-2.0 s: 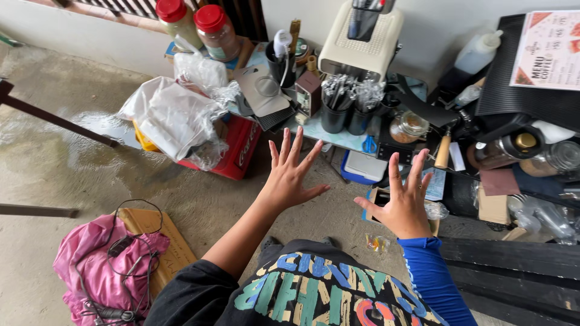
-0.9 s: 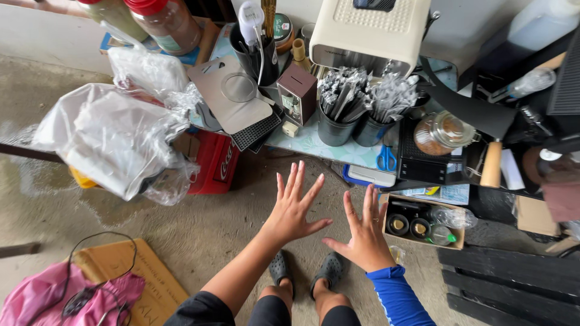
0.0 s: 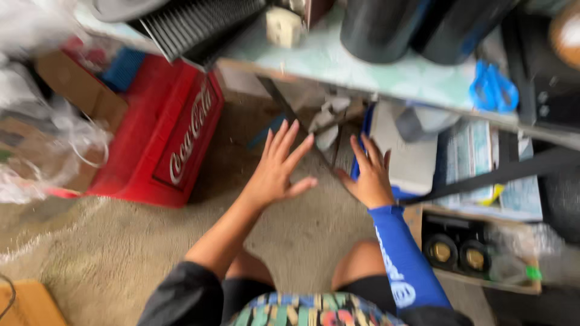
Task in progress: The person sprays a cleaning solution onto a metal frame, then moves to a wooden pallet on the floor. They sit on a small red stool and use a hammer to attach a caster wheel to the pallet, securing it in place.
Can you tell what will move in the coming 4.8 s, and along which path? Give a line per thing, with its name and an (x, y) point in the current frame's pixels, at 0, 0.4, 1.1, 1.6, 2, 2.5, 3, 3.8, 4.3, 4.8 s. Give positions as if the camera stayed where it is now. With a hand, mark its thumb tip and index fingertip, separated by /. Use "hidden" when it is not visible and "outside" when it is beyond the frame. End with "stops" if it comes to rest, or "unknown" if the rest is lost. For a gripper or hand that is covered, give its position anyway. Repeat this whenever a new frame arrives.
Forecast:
white spray bottle: (326, 127) (325, 126) (355, 141) hidden hidden hidden hidden hidden hidden hidden
left hand: (318, 184)/(312, 138) (289, 192)/(280, 150) (302, 201)/(304, 180) outside/(499, 263) unknown
right hand: (339, 173)/(355, 140) (342, 104)/(343, 93) (382, 132)/(387, 122) outside unknown

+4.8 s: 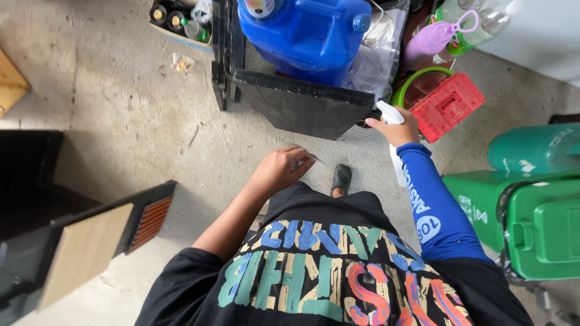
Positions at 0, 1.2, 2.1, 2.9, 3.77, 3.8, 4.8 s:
white spray bottle: (396, 145) (411, 153) (380, 152) (373, 151) (402, 147) (403, 147) (416, 152)
left hand: (311, 163)/(306, 162) (350, 165)/(343, 165) (360, 176)/(354, 175) (375, 171)/(360, 166) (404, 167)/(398, 163) (405, 168)/(398, 164) (416, 175)/(411, 166)
right hand: (368, 121)/(382, 120) (389, 111)/(388, 114) (382, 82)/(371, 108) (388, 85)/(369, 109) (405, 83)/(394, 99) (405, 84)/(394, 101) (417, 89)/(406, 103)

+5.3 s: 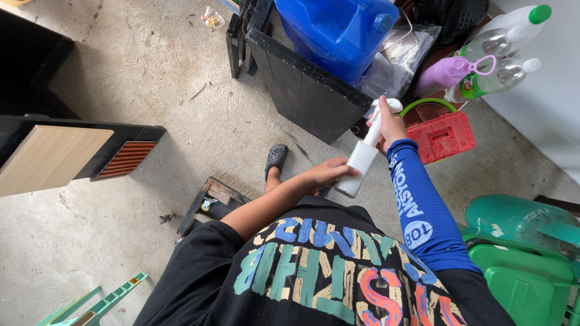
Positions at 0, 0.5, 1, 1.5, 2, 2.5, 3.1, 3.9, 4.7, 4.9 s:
white spray bottle: (364, 154) (364, 156) (363, 159) (363, 160) (353, 164) (327, 153) (315, 145) (371, 141) (408, 147) (375, 145)
left hand: (354, 172)/(357, 166) (353, 175)/(357, 168) (351, 180)/(353, 167) (348, 182)/(351, 167) (337, 185)/(341, 167) (310, 174)/(315, 155) (300, 165)/(307, 147) (349, 182)/(349, 135) (404, 185)/(376, 141) (392, 186)/(349, 139)
right hand: (383, 95)/(374, 105) (382, 96)/(375, 105) (382, 102)/(375, 109) (379, 115)/(378, 118) (373, 122)/(374, 124) (345, 113)/(349, 113) (335, 104)/(338, 105) (400, 114)/(396, 105) (430, 107)/(418, 104) (378, 131)/(371, 126)

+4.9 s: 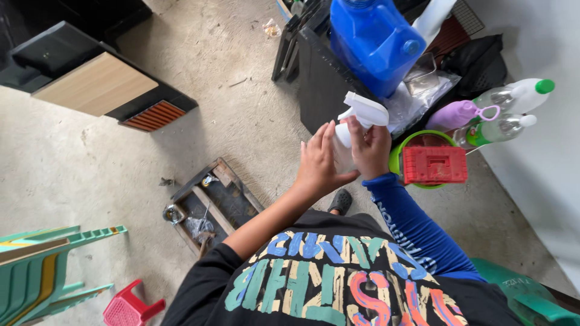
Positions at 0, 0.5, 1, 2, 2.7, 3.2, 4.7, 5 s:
white spray bottle: (349, 133) (353, 142) (388, 161) (429, 141) (418, 127) (416, 137) (411, 140) (398, 152)
left hand: (356, 175)/(331, 123) (354, 179)/(345, 132) (390, 194)/(393, 150) (434, 172)/(423, 131) (419, 162)/(397, 125) (416, 173)/(405, 129) (392, 163)/(393, 123) (397, 175)/(393, 143)
right hand: (353, 119)/(350, 117) (357, 127)/(351, 128) (411, 148)/(407, 132) (428, 135)/(424, 112) (417, 118)/(422, 109) (453, 105)/(449, 91) (465, 118)/(479, 91) (445, 106)/(452, 84)

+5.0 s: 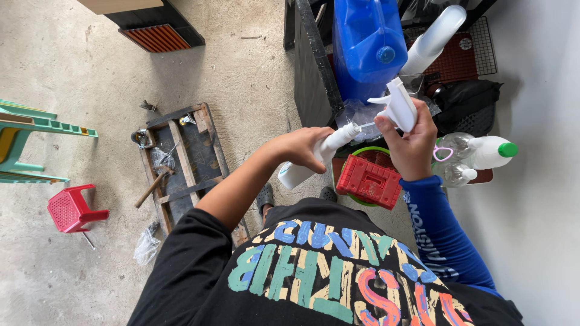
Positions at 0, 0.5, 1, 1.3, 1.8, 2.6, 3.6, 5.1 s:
white spray bottle: (328, 148) (328, 153) (336, 156) (339, 156) (337, 155) (362, 144) (355, 146) (331, 161)
left hand: (322, 170)/(335, 140) (323, 171)/(338, 154) (332, 169)/(343, 154) (334, 169)/(349, 154) (335, 170)/(350, 153) (351, 173)/(355, 138) (328, 172)/(331, 141) (316, 180)/(313, 161)
right hand: (378, 118)/(395, 101) (360, 122)/(372, 103) (368, 117)/(373, 99) (386, 112)/(374, 99) (372, 120)/(373, 97) (397, 101)/(394, 88) (423, 104)/(426, 86) (352, 129)/(357, 130)

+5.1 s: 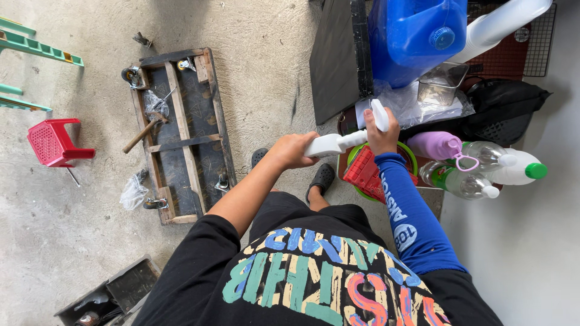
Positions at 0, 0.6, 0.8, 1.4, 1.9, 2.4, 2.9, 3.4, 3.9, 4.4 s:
white spray bottle: (337, 143) (337, 141) (337, 141) (337, 138) (336, 117) (329, 90) (323, 62) (320, 40) (317, 72) (320, 133)
left hand: (317, 162)/(318, 141) (317, 161)/(318, 140) (317, 161)/(317, 140) (318, 157)/(319, 136) (317, 137)/(318, 115) (307, 108)/(312, 85) (299, 78)/(306, 55) (295, 57)/(303, 34) (295, 84)/(304, 62) (296, 142)/(307, 123)
right hand: (367, 112)/(372, 114) (368, 108)/(370, 111) (368, 109)/(369, 112) (370, 104)/(371, 108) (371, 78)/(373, 79) (369, 55)/(370, 59) (365, 26)/(365, 35) (364, 4)/(364, 15) (367, 46)/(366, 51) (368, 119)/(365, 122)

